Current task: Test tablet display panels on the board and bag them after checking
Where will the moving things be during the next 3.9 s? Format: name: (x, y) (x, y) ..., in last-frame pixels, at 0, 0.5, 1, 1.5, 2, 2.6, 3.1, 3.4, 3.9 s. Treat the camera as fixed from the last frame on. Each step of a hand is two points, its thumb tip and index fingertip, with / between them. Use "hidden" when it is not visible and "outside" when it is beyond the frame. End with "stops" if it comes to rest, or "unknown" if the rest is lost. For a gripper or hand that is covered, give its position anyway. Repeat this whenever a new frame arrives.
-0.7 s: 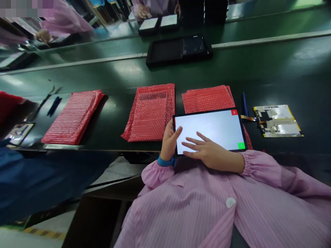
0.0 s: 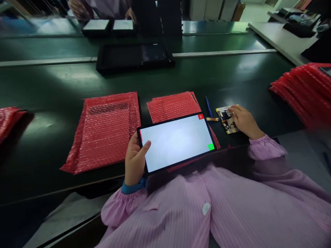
tablet display panel: (176, 143) (176, 139) (192, 121) (186, 123) stops
blue pen tool: (209, 107) (209, 107) (209, 107) (209, 107) (209, 107) (228, 107) (212, 132) (212, 133) (226, 107)
orange flex ribbon cable: (212, 119) (212, 119) (212, 119) (212, 119) (194, 118) (192, 112) (196, 112) (197, 113) (199, 113)
left hand: (151, 140)/(143, 130) (147, 140)/(139, 128) (178, 148)/(173, 131) (175, 131)/(174, 125) (184, 129)/(185, 107) (175, 113)/(174, 103) (175, 113)/(176, 109) (174, 112)/(178, 111) (175, 113)/(177, 113)
right hand: (234, 115)/(227, 110) (233, 118)/(227, 114) (220, 140)/(210, 132) (190, 149)/(189, 144) (191, 134)/(189, 130) (214, 111)/(212, 107) (185, 132)/(198, 140) (186, 133)/(197, 141) (204, 102)/(207, 102)

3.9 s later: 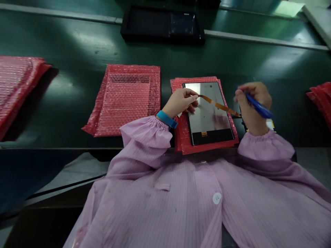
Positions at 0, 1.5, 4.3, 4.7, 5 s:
blue pen tool: (254, 103) (228, 97) stops
orange flex ribbon cable: (217, 105) (279, 124) stops

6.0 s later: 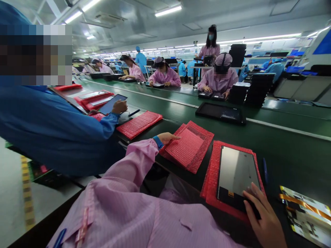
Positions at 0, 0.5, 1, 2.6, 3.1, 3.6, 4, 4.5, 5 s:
tablet display panel: hidden hidden (204, 171) (310, 234) (313, 179) (245, 169) (243, 170) (241, 171) (237, 170)
red bubble wrap bag: (188, 145) (192, 139) (211, 168) (215, 182) (241, 166) (234, 173) (239, 174) stops
left hand: (183, 141)/(179, 142) (188, 141)/(185, 136) (196, 170)/(189, 169) (191, 171)/(193, 175) (223, 166)/(223, 165) (227, 171)/(227, 172) (226, 173)/(225, 167) unknown
right hand: (246, 205)/(243, 194) (246, 203)/(242, 193) (263, 177)/(267, 163) outside outside/(326, 218) (253, 190)/(257, 188) (248, 196)/(252, 194) (247, 197)/(247, 190) (278, 209)/(272, 198)

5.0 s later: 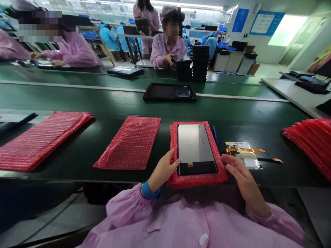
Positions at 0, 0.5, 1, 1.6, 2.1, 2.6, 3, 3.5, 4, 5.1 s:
orange flex ribbon cable: (248, 150) (248, 150) (248, 150) (204, 149) (203, 152) (205, 150) (202, 156) (208, 145) (201, 145) (199, 146)
left hand: (183, 159)/(180, 148) (181, 162)/(176, 148) (177, 156)/(172, 143) (177, 150)/(184, 150) (188, 172)/(188, 157) (197, 160)/(202, 157) (202, 161)/(206, 161) (192, 154)/(194, 145) (190, 174)/(193, 165) (188, 176)/(191, 173)
right hand: (226, 165)/(222, 158) (213, 172)/(215, 156) (238, 162)/(240, 154) (197, 182)/(188, 164) (197, 186)/(187, 177) (190, 170)/(189, 172) (190, 178)/(190, 181) (196, 167)/(197, 166) (191, 159)/(192, 160) (190, 162)/(190, 162)

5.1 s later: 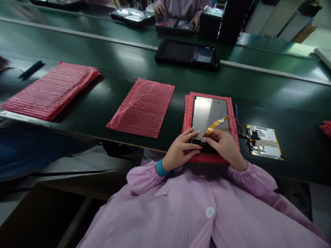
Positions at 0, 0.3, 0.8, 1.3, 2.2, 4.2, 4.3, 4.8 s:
tablet display panel: (210, 122) (210, 122) (210, 122) (212, 122) (212, 123) (189, 131) (195, 132) (201, 135)
orange flex ribbon cable: (217, 123) (217, 124) (217, 125) (215, 124) (244, 134) (244, 134) (244, 134) hidden
left hand: (198, 151)/(202, 149) (198, 151)/(202, 149) (196, 151)/(204, 149) (197, 151)/(205, 142) (201, 158)/(195, 120) (183, 159)/(193, 163) (185, 159)/(195, 164) (195, 167)/(202, 172)
right hand: (204, 138)/(203, 138) (204, 139)/(204, 139) (204, 139)/(203, 140) (204, 138)/(203, 139) (206, 148)/(216, 128) (262, 136)/(255, 129) (264, 136)/(259, 128) (245, 161)/(250, 137)

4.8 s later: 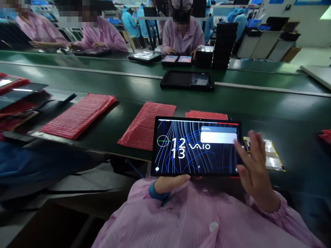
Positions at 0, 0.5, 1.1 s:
left hand: (192, 176)/(200, 183) (188, 175)/(197, 177) (165, 160)/(165, 134)

